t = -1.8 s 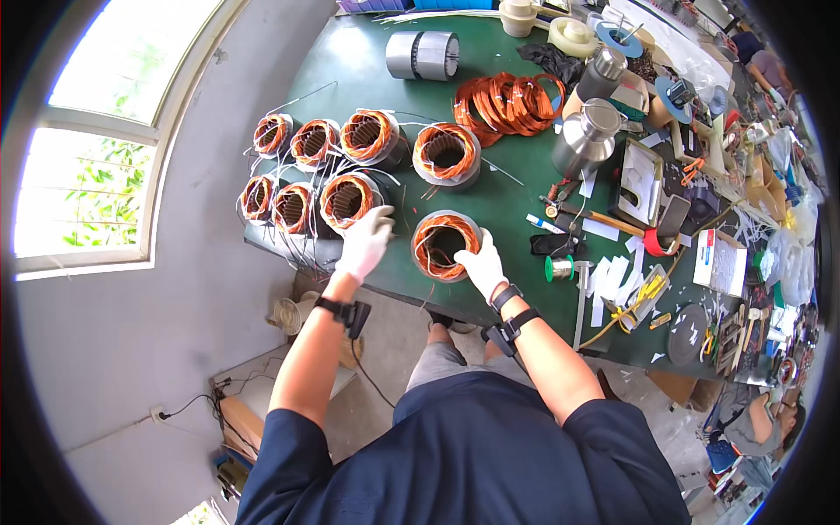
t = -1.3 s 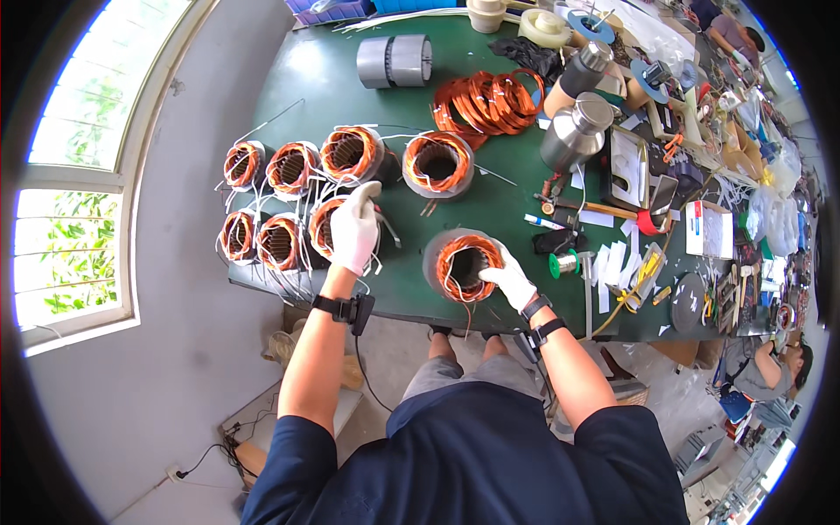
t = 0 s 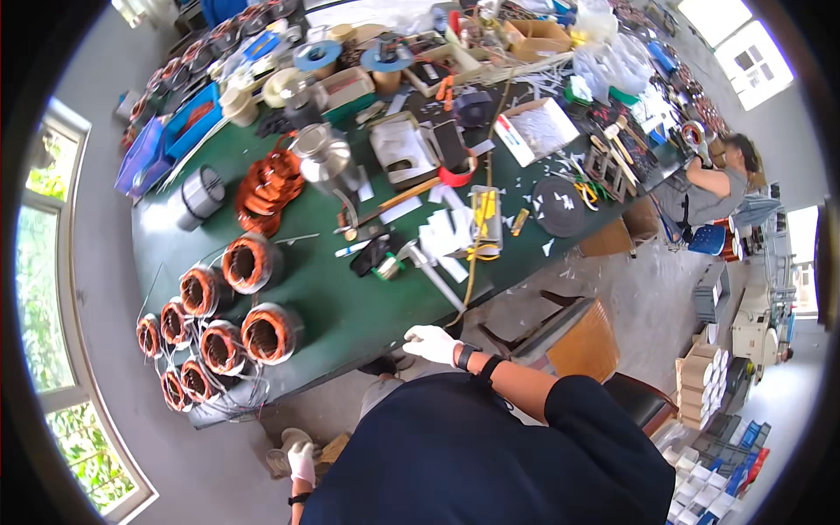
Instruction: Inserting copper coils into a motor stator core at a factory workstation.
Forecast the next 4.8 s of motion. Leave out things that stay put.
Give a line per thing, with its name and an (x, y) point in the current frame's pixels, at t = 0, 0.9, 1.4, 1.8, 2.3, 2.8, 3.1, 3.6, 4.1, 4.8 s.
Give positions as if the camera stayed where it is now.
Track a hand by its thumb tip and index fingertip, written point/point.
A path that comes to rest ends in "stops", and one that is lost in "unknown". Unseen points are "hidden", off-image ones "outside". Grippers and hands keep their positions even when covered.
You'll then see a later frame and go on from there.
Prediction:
yellow and green scissors: (583, 189) (583, 189) (585, 195) (578, 187) (545, 215) (451, 229) (447, 224) stops
black round disc: (559, 206) (559, 206) (559, 206) (559, 206) (559, 206) (559, 206) (559, 206) (559, 206) (559, 206) (544, 217)
left hand: (312, 446)/(312, 439) (382, 346)/(382, 341) (457, 310)/(451, 304) (490, 309)/(481, 305) (480, 312)/(471, 308) (463, 333)/(453, 326) (475, 237)/(470, 223) (448, 244)/(438, 224) (553, 233)/(544, 219) (512, 230)/(499, 222)
right hand: (404, 347)/(406, 337) (524, 274)/(524, 267) (586, 210)/(589, 206) (578, 199)/(580, 198) (553, 231)/(553, 225) (481, 249)/(474, 237) (549, 250)/(543, 242) (609, 205)/(612, 187) (595, 199)/(599, 192) (565, 223)/(563, 208)

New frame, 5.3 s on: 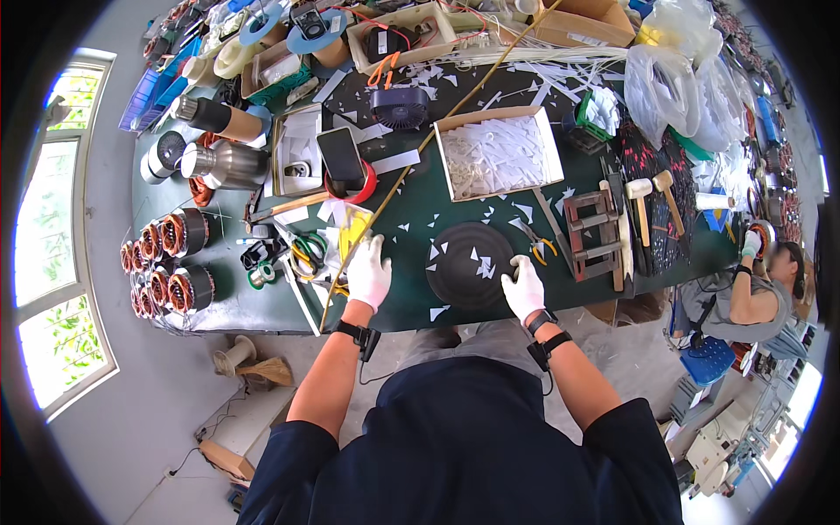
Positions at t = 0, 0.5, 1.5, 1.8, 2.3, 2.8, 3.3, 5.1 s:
black round disc: (470, 265) (471, 265) (277, 148) (291, 150) stops
white paper scraps: hidden (476, 250) (476, 250) (476, 250) (476, 250) (476, 250) (490, 253) (498, 241)
cardboard box of white insulation strips: (499, 154) (499, 154) (499, 154) (499, 154) (503, 151) (506, 119) stops
left hand: (386, 259)/(380, 238) (442, 282)/(441, 251) (273, 170)/(268, 165) (294, 201)/(286, 192) (421, 191)/(405, 166) (478, 239)/(480, 208) (543, 204)/(559, 193) (502, 219)/(518, 196)
right hand: (504, 278)/(513, 263) (496, 280)/(508, 262) (500, 295)/(501, 285) (519, 270)/(524, 256) (520, 195)/(525, 185) (535, 263)/(538, 244) (535, 273)/(543, 253) (541, 272)/(548, 265)

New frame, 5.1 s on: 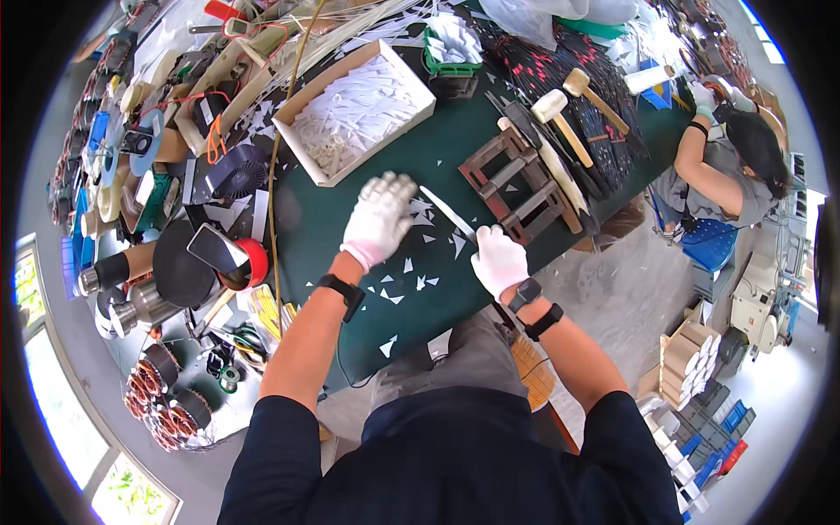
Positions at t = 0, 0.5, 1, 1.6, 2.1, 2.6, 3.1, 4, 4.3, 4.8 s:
rusty metal roller fixture: (514, 186) (514, 186) (514, 186) (514, 186) (514, 186) (514, 186) (505, 177) (397, 238) (406, 246) (406, 246)
long steel blade: (454, 218) (506, 182) stops
white paper scraps: (417, 243) (412, 259) (388, 276) (407, 287) (418, 305) hidden hidden hidden hidden hidden
black-tipped tool with pale handle: (550, 157) (550, 157) (550, 157) (550, 157) (550, 157) (550, 157) (550, 157) (537, 145) (530, 150) (567, 108)
left hand: (406, 221)/(410, 187) (383, 291)/(363, 260) (329, 311)/(300, 295) (403, 292)/(402, 263) (417, 315)/(396, 285) (592, 292)/(603, 264) (538, 235)/(531, 182) (424, 282)/(416, 238) (365, 307)/(335, 274) (364, 410)/(335, 398)
right hand: (480, 252)/(484, 240) (457, 267)/(457, 236) (417, 274)/(415, 239) (430, 267)/(426, 242) (476, 299)/(479, 311) (609, 269)/(583, 256) (556, 281)/(554, 267) (536, 188)/(545, 168) (536, 184)/(547, 169) (594, 130)/(597, 112)

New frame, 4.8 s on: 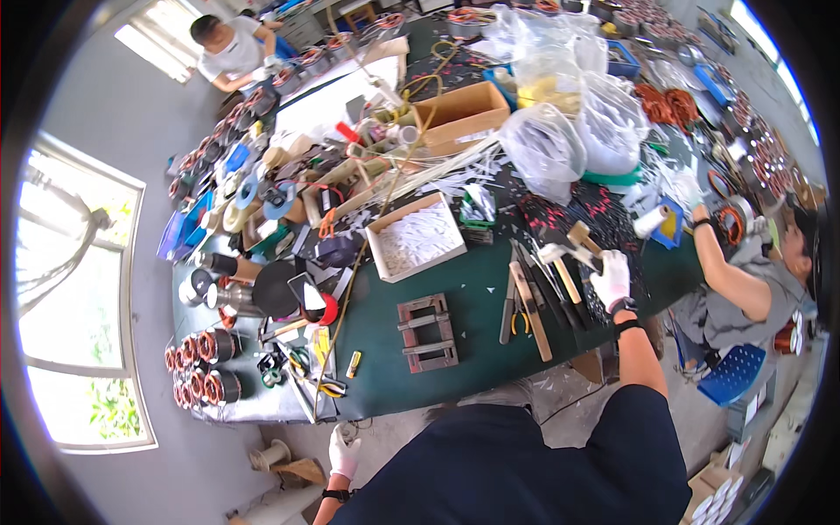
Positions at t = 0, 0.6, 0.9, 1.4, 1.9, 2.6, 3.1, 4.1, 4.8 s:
brown wooden mallet: (587, 244) (588, 252) (569, 267) (415, 209) (419, 184) hidden hidden hidden hidden
black-tipped tool with pale handle: (572, 255) (594, 240) (573, 247) (393, 208) (400, 193) (429, 173) hidden hidden hidden
left hand: (358, 441)/(341, 424) (323, 517)/(318, 517) (338, 505)/(339, 505) (331, 476)/(334, 476) (356, 504)/(359, 506) (355, 462)/(354, 459) (355, 461)/(358, 461) (263, 388)/(260, 387) (274, 386)/(273, 387)
right hand: (597, 273)/(602, 257) (607, 277)/(615, 266) (590, 285)/(598, 275) (439, 211)/(438, 199) (436, 176)/(434, 174) (441, 305)/(439, 299) (462, 364)/(463, 354) (253, 376)/(255, 371) (192, 271)/(214, 268)

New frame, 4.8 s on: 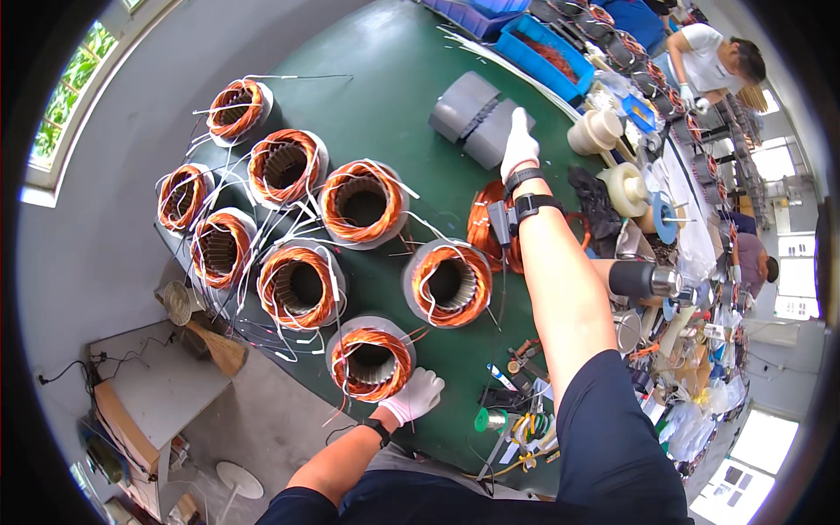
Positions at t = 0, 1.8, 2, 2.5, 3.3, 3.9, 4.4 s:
grey unwound stator core: (496, 133) (603, 486) (604, 482) (613, 473) (632, 485) hidden hidden
bundle of copper coils: (491, 226) (491, 226) (491, 226) (491, 226) (491, 226) (525, 228) (514, 228)
left hand: (439, 392)/(433, 389) (401, 445)/(400, 437) (458, 451)/(458, 444) (449, 465)/(450, 459) (413, 381)/(415, 379) (429, 384)/(427, 380) (426, 386)/(423, 383)
right hand: (520, 106)/(516, 136) (619, 479)/(605, 477) (620, 473)/(603, 482) (631, 468)/(617, 463) (596, 482)/(599, 473) (534, 231)/(553, 232) (521, 235)/(530, 229)

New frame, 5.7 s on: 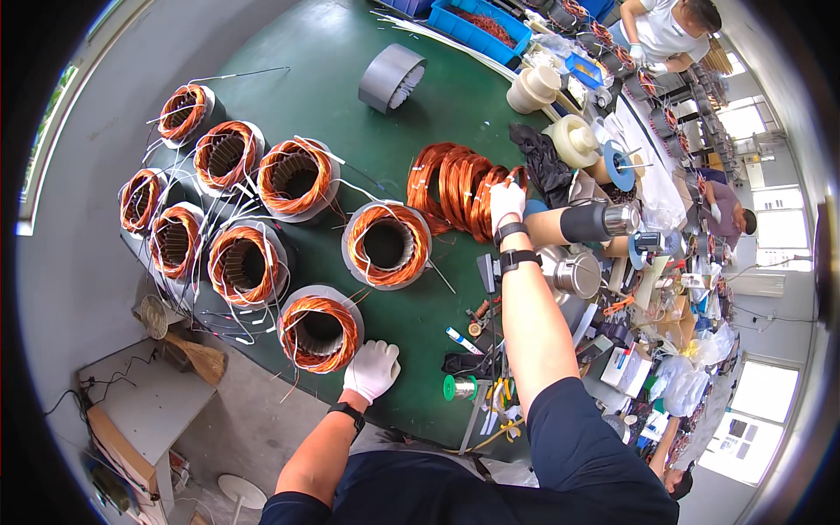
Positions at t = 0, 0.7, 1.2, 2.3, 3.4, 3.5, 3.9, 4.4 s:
bundle of copper coils: (463, 192) (427, 191) (425, 185) (427, 195) (457, 195) (480, 214) (503, 401) (509, 422)
left hand: (392, 360)/(389, 356) (383, 364)/(379, 362) (381, 365)/(377, 360) (379, 363)/(377, 360) (380, 358)/(377, 355) (380, 358)/(376, 354) (373, 378)/(375, 374) (509, 428)/(503, 424)
right hand: (493, 182)/(494, 185) (388, 187)/(406, 181) (387, 197)/(408, 184) (389, 196)/(402, 182) (455, 199)/(457, 209) (478, 222)/(473, 236) (517, 433)/(511, 417) (507, 448)/(501, 430)

